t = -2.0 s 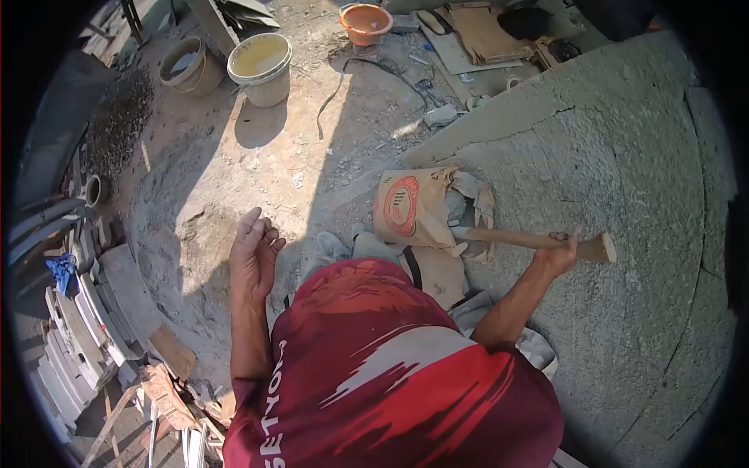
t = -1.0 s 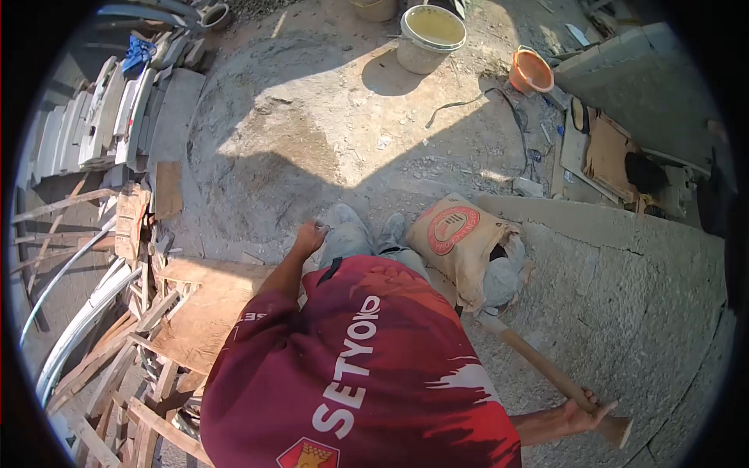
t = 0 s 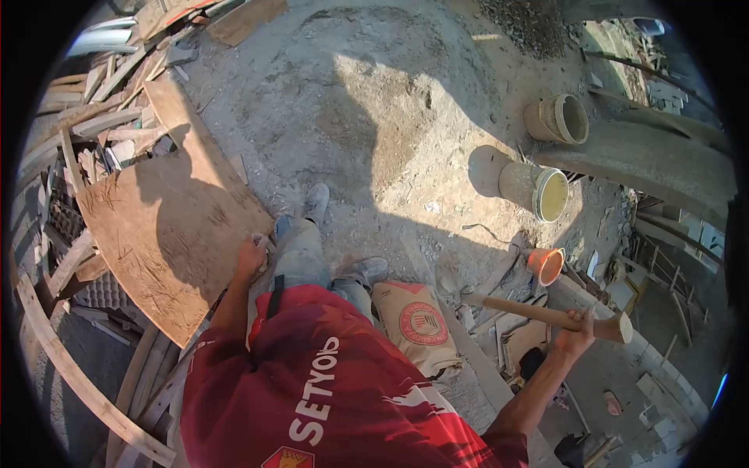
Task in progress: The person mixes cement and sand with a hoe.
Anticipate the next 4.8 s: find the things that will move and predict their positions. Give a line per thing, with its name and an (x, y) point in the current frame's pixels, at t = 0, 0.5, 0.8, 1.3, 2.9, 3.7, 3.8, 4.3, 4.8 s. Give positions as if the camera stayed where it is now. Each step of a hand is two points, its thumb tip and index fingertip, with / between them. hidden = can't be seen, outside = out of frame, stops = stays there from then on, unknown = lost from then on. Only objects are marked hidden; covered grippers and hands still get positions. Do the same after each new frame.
wooden-handled hoe: (521, 310) (393, 109) (381, 126) (374, 118) (453, 346) (454, 351) (455, 348) (456, 341) (458, 328)
left hand: (266, 239)/(261, 238) (342, 148)/(332, 136) (349, 194)/(339, 187) (299, 196)/(296, 186) (376, 268)/(391, 258) (504, 269)/(505, 271) (506, 273)/(507, 276) (514, 280)/(515, 283) (518, 274)/(518, 276)
right hand: (590, 310)/(587, 315) (362, 149)/(365, 137) (380, 157)/(404, 148) (358, 122)/(360, 128) (478, 355)/(475, 352) (448, 371)/(448, 366) (446, 368)/(446, 364) (447, 364)/(445, 360) (451, 347)/(445, 343)

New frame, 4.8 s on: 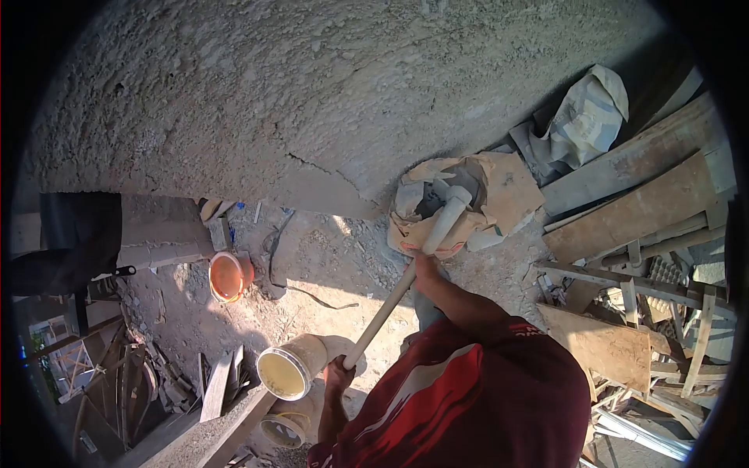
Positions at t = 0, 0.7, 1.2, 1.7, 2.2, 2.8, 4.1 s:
wooden-handled hoe: (407, 278) (421, 271) (417, 270) (413, 265) (414, 261) (418, 219) (509, 165)
left hand: (355, 366)/(348, 359) (390, 348)/(384, 346) (385, 368)/(378, 363) (387, 366)/(370, 363) (396, 357)/(373, 357) (346, 414)/(346, 402) (530, 368)/(532, 367)
right hand: (411, 248)/(417, 249) (421, 235)/(430, 237) (424, 237)/(433, 239) (416, 233)/(421, 236) (415, 235)/(423, 233) (405, 231)/(397, 216) outside/(490, 4)

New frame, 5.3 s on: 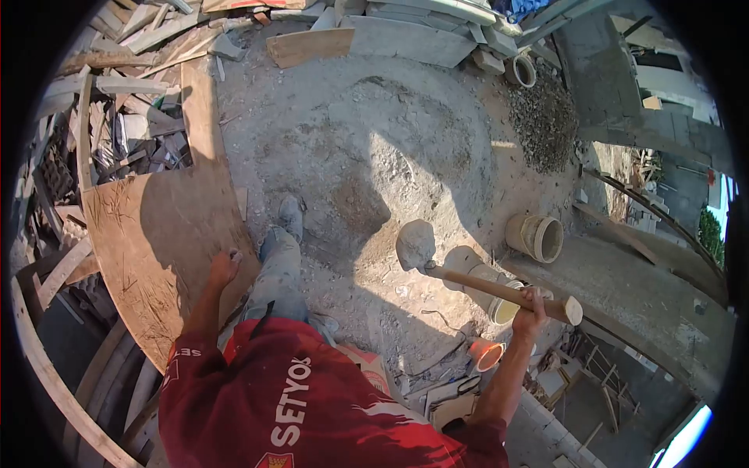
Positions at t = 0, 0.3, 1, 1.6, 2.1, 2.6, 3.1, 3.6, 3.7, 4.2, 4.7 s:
wooden-handled hoe: (486, 287) (448, 120) (398, 145) (375, 109) (354, 126) (336, 131) (337, 104) (348, 145) (376, 145) (347, 148) (347, 119)
left hand: (240, 255)/(237, 253) (275, 184)/(272, 181) (374, 228)/(363, 221) (320, 191)/(315, 182) (314, 227)/(308, 222) (316, 218)/(309, 215) (306, 157)/(301, 152) (337, 252)/(331, 248) (336, 248)/(331, 242) (302, 229)/(296, 223) (314, 217)/(307, 213)
right hand: (536, 293)/(537, 296) (459, 138)/(470, 136) (392, 142)/(391, 145) (361, 104)/(363, 109) (330, 134)/(335, 140) (323, 139)/(325, 144) (343, 81)/(343, 87) (333, 152)/(340, 157) (354, 146)/(359, 154) (337, 151)/(338, 156) (329, 118)/(333, 125)

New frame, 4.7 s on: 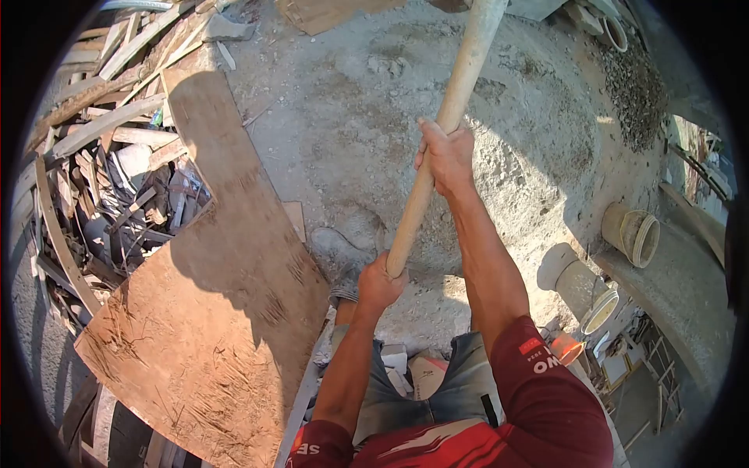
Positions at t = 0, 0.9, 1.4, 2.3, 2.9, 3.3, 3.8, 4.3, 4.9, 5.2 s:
wooden-handled hoe: (448, 117) (498, 130) (488, 226) (477, 248) (462, 281) (462, 276) (534, 295) (483, 305) (496, 270) (503, 308)
left hand: (406, 273)/(395, 265) (466, 278)/(458, 272) (463, 368)/(455, 362) (429, 383)/(421, 378) (447, 404)/(440, 401) (426, 387)/(421, 386) (444, 367)/(437, 358) (415, 405)/(406, 395) (435, 368)/(425, 358) (429, 408)/(422, 400)
right hand: (420, 122)/(428, 132) (483, 135)/(484, 148) (475, 257)/(475, 267) (462, 267)/(468, 272) (463, 312)/(464, 303) (454, 286)/(453, 284) (533, 294)/(530, 298) (474, 309)/(473, 313) (481, 264)/(480, 269) (494, 313)/(496, 315)

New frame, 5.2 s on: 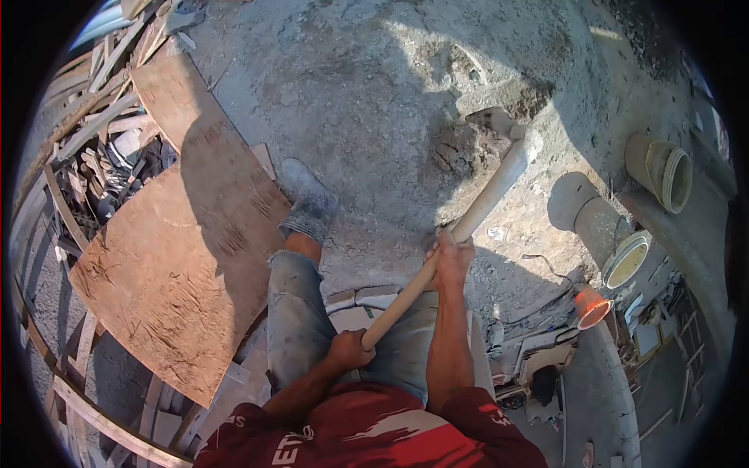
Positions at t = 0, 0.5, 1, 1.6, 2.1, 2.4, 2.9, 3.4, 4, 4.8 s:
wooden-handled hoe: (462, 228) (486, 185) (530, 199) (497, 187) (486, 99) (483, 145) (564, 166) (441, 160) (412, 102) (501, 195)
left hand: (373, 350)/(368, 339) (477, 294)/(472, 285) (451, 309)/(448, 300) (479, 327)/(475, 319) (484, 213)/(475, 211) (489, 289)/(482, 286) (459, 280)/(458, 265) (378, 301)/(368, 291) (382, 239)/(375, 230) (381, 256)/(378, 240)
right hand: (441, 230)/(448, 235) (476, 170)/(479, 175) (503, 211)/(510, 212) (479, 199)/(487, 200) (470, 42)/(479, 51) (472, 137)/(475, 141) (540, 159)/(540, 169) (422, 157)/(426, 162) (407, 78)/(410, 90) (509, 173)/(506, 180)

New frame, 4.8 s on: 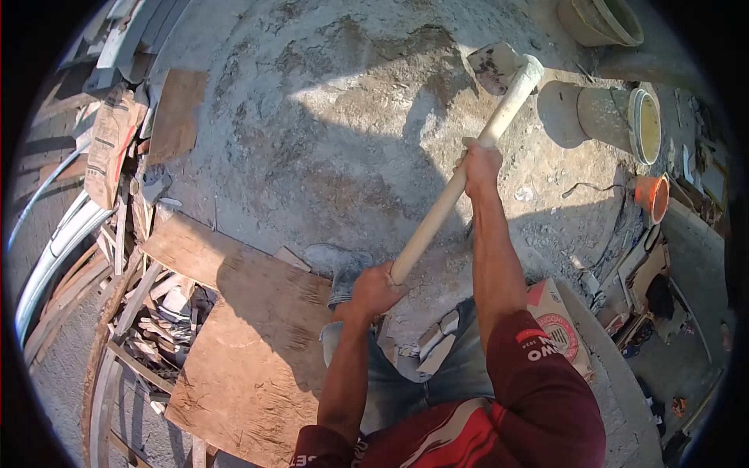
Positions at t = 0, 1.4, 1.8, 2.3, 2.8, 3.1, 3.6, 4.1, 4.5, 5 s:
wooden-handled hoe: (470, 164) (406, 169) (507, 148) (435, 199) (495, 210) (423, 189) (382, 130) (290, 140) (268, 122) (280, 157)
left hand: (404, 288)/(395, 276) (310, 328)/(295, 314) (397, 243)/(389, 228) (372, 363)/(357, 353) (413, 227)/(415, 208) (324, 266)/(305, 228) (330, 334)/(311, 320) (357, 266)/(350, 262) (351, 284)/(343, 283) (354, 285)/(348, 282)
right hand: (464, 139)/(468, 146) (379, 171)/(382, 177) (502, 130)/(501, 136) (414, 215)/(421, 217) (512, 197)/(509, 199) (426, 173)/(427, 173) (332, 154)/(358, 141) (287, 151)/(298, 148) (237, 170)/(255, 154) (278, 172)/(287, 173)

